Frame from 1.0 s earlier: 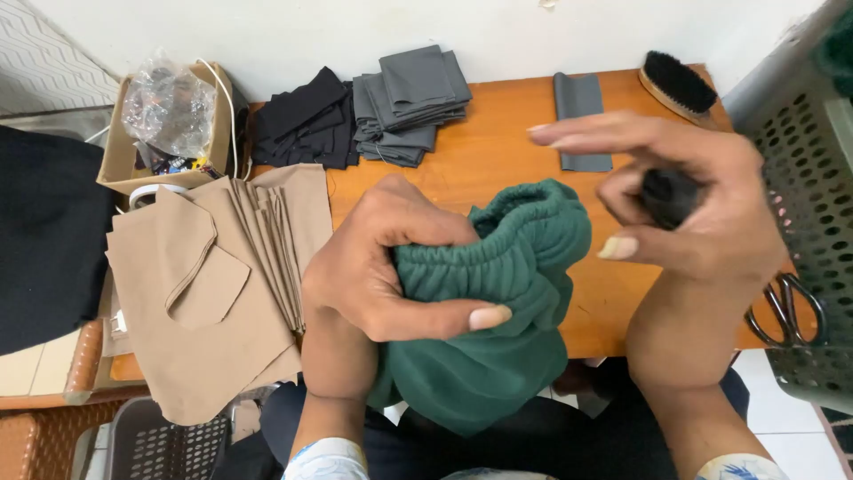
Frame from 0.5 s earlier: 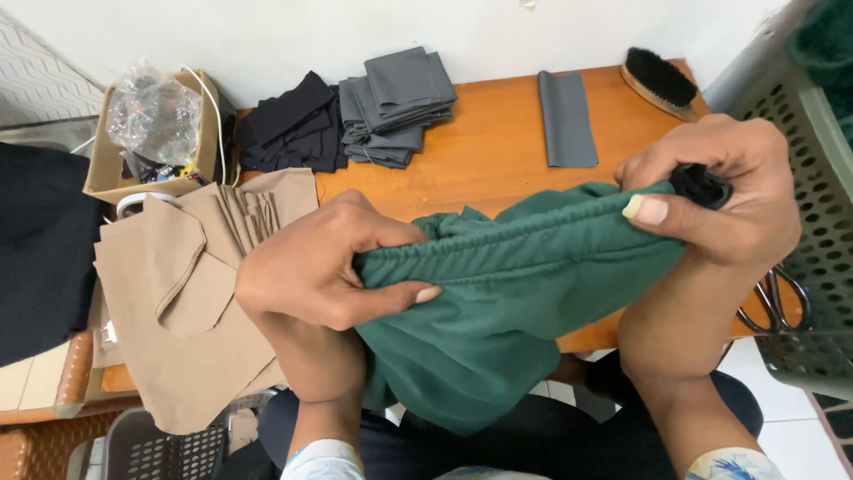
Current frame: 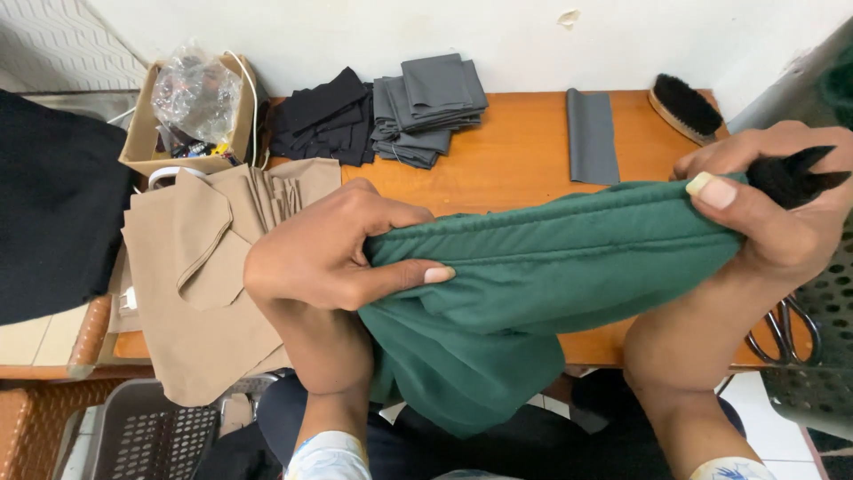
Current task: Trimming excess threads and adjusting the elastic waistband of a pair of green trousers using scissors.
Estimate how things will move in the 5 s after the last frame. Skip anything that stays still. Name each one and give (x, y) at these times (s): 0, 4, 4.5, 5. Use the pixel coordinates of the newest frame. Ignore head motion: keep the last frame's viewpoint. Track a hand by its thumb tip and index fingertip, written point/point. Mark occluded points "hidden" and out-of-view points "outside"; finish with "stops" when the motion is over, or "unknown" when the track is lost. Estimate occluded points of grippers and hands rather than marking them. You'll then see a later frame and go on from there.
green trousers: (504, 293) (522, 311) (527, 313) (571, 314)
black thread snips: (789, 179) (785, 227) (788, 230) (785, 235)
right hand: (699, 176)/(696, 191) (687, 221)/(696, 252) (694, 227)/(703, 256) (689, 235)/(705, 262)

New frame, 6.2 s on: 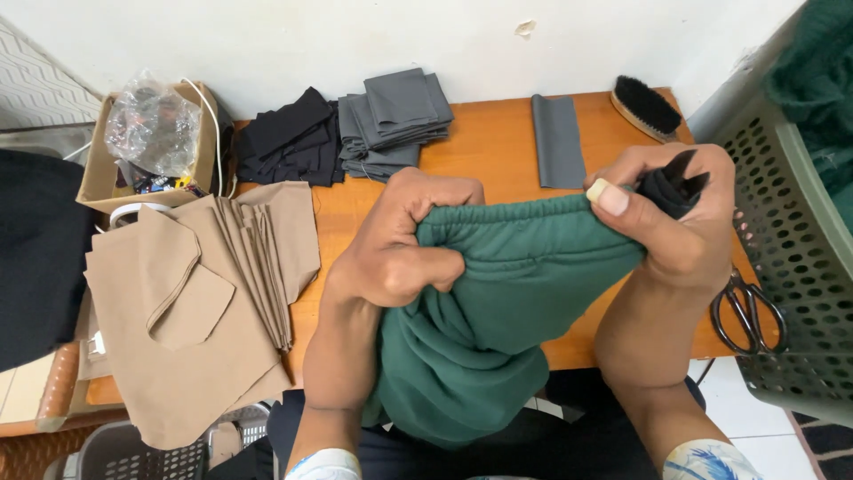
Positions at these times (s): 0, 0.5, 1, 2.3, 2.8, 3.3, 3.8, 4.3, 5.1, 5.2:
green trousers: (486, 313) (473, 324) (474, 325) (466, 337) (465, 337) (464, 340) (464, 339) (461, 339) stops
black thread snips: (670, 188) (656, 206) (689, 262) (636, 294) (712, 269) (637, 277) (635, 260) stops
left hand: (448, 270)/(430, 255) (508, 245)/(480, 281) (511, 233)/(517, 254) (539, 268)/(542, 247) (527, 259)/(528, 253) (531, 272)/(533, 262) (533, 271)/(547, 253) (531, 272)/(546, 253) (506, 243)/(520, 249) (513, 247)/(521, 257)
right hand: (606, 188)/(608, 218) (593, 206)/(584, 213) (601, 250)/(608, 221) (572, 247)/(574, 234) (640, 257)/(637, 209) (601, 289)/(608, 241) (590, 277)/(587, 248) (586, 273)/(585, 251) (599, 282)/(590, 246) (597, 283)/(590, 247)

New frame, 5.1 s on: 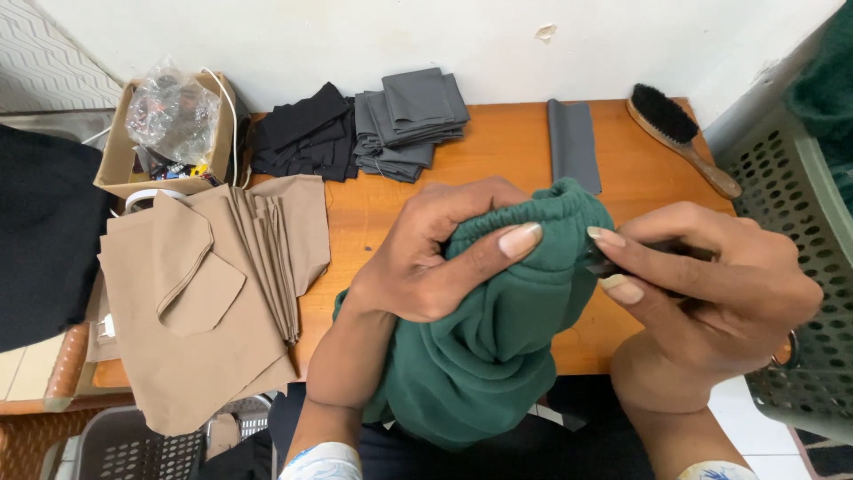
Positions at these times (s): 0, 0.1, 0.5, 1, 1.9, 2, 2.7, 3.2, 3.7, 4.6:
black thread snips: (653, 260) (654, 261) (648, 252) (647, 252) (663, 261) (662, 265) (660, 263) (664, 265) (668, 267) (667, 272)
left hand: (528, 232)/(540, 240) (534, 236)/(540, 247) (551, 247)/(557, 242) (551, 250)/(556, 241) (539, 243)/(541, 248) (533, 239)/(539, 248) (536, 226)/(554, 242) (540, 228)/(571, 235) (543, 232)/(565, 244) (538, 230)/(553, 246)
right hand: (615, 278)/(607, 242) (613, 280)/(608, 242) (597, 268)/(599, 232) (597, 265)/(597, 240) (620, 280)/(614, 242) (623, 285)/(613, 252) (625, 294)/(613, 246) (624, 299)/(612, 260) (625, 296)/(613, 263) (616, 291)/(608, 263)

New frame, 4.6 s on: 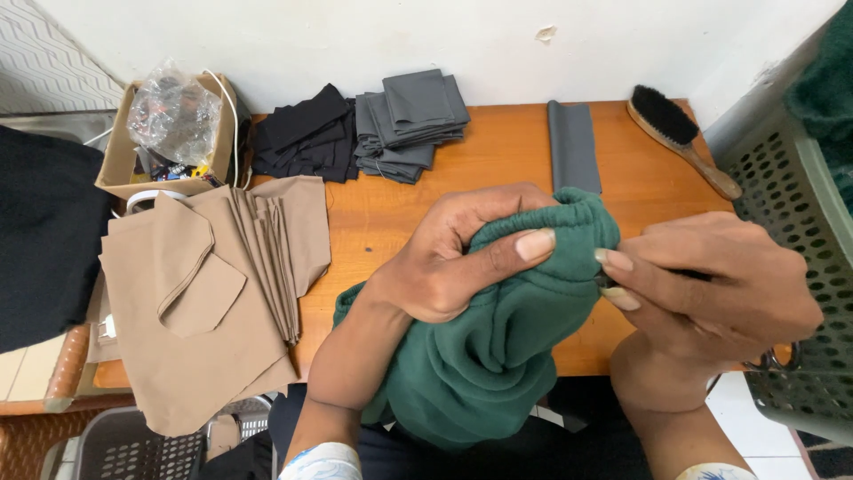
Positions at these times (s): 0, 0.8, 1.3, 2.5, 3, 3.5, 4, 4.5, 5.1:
black thread snips: (669, 277) (685, 304) (728, 226) (681, 212) (735, 248) (656, 285) (647, 280) (646, 302) (652, 277)
left hand: (540, 236)/(555, 252) (538, 219)/(552, 237) (535, 226)/(543, 248) (547, 297)/(560, 253) (552, 277)/(547, 247) (556, 271)/(536, 258) (558, 270)/(533, 255) (555, 281)/(540, 258) (558, 268)/(539, 261)
right hand: (618, 295)/(610, 268) (589, 283)/(614, 256) (644, 222)/(633, 139) (642, 224)/(609, 235) (719, 283)/(686, 208) (609, 310)/(617, 253) (617, 306)/(605, 236) (581, 281)/(590, 267) (604, 296)/(604, 241)

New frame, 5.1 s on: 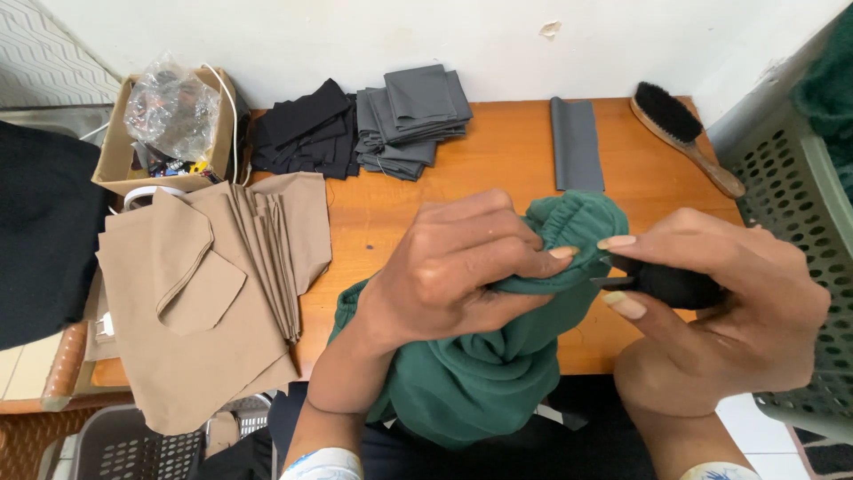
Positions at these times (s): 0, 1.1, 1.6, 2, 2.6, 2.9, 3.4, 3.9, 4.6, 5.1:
black thread snips: (664, 281) (664, 273) (680, 267) (653, 269) (643, 262) (643, 261) (642, 265) (641, 264) (643, 268) (649, 271)
left hand: (568, 272)/(549, 265) (561, 277)/(545, 261) (561, 277)/(545, 261) (562, 277)/(546, 259) (557, 281)/(545, 257) (555, 281)/(546, 256) (556, 285)/(545, 261) stops
right hand: (614, 300)/(614, 243) (591, 251)/(597, 243) (622, 285)/(636, 229) (601, 279)/(598, 243) (601, 281)/(586, 255) (602, 281)/(587, 253) (603, 282)/(586, 260) (603, 283)/(587, 260) (607, 285)/(593, 269) (612, 288)/(599, 275)

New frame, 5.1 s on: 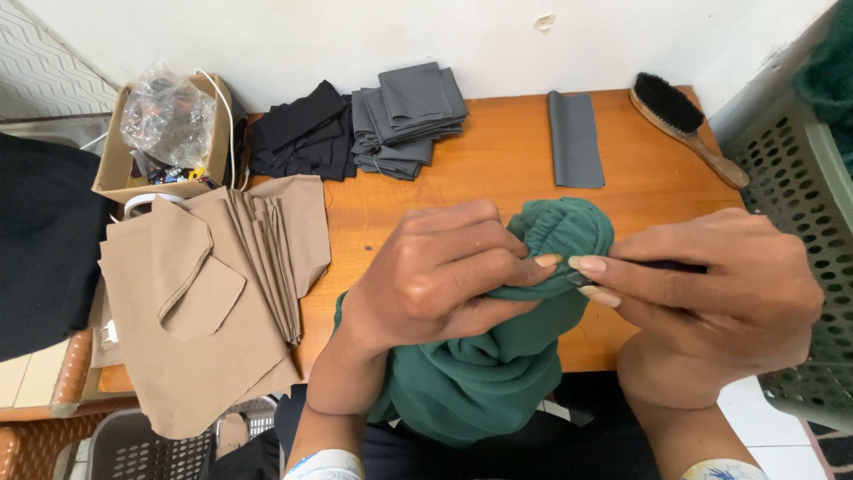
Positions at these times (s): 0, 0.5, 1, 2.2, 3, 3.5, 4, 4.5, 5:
green trousers: (480, 335) (477, 337) (485, 336) (490, 338) (493, 338) (494, 338) (511, 332) (522, 329) (508, 332)
black thread snips: (642, 271) (650, 274) (730, 226) (645, 243) (636, 237) (674, 225) (666, 237) (685, 227) outside
left hand: (544, 293)/(537, 270) (546, 297)/(549, 267) (539, 309)/(559, 275) (552, 301)/(569, 296) (540, 299)/(555, 305) (523, 322)/(520, 330) (525, 331)/(512, 342) (535, 328)/(508, 346) (512, 303)/(498, 314)
right hand: (606, 289)/(592, 275) (613, 300)/(600, 266) (653, 268)/(634, 197) (588, 252)/(588, 237) (607, 262)/(583, 195) (642, 265)/(604, 178) (639, 288)/(607, 236) (620, 221)/(628, 229) outside

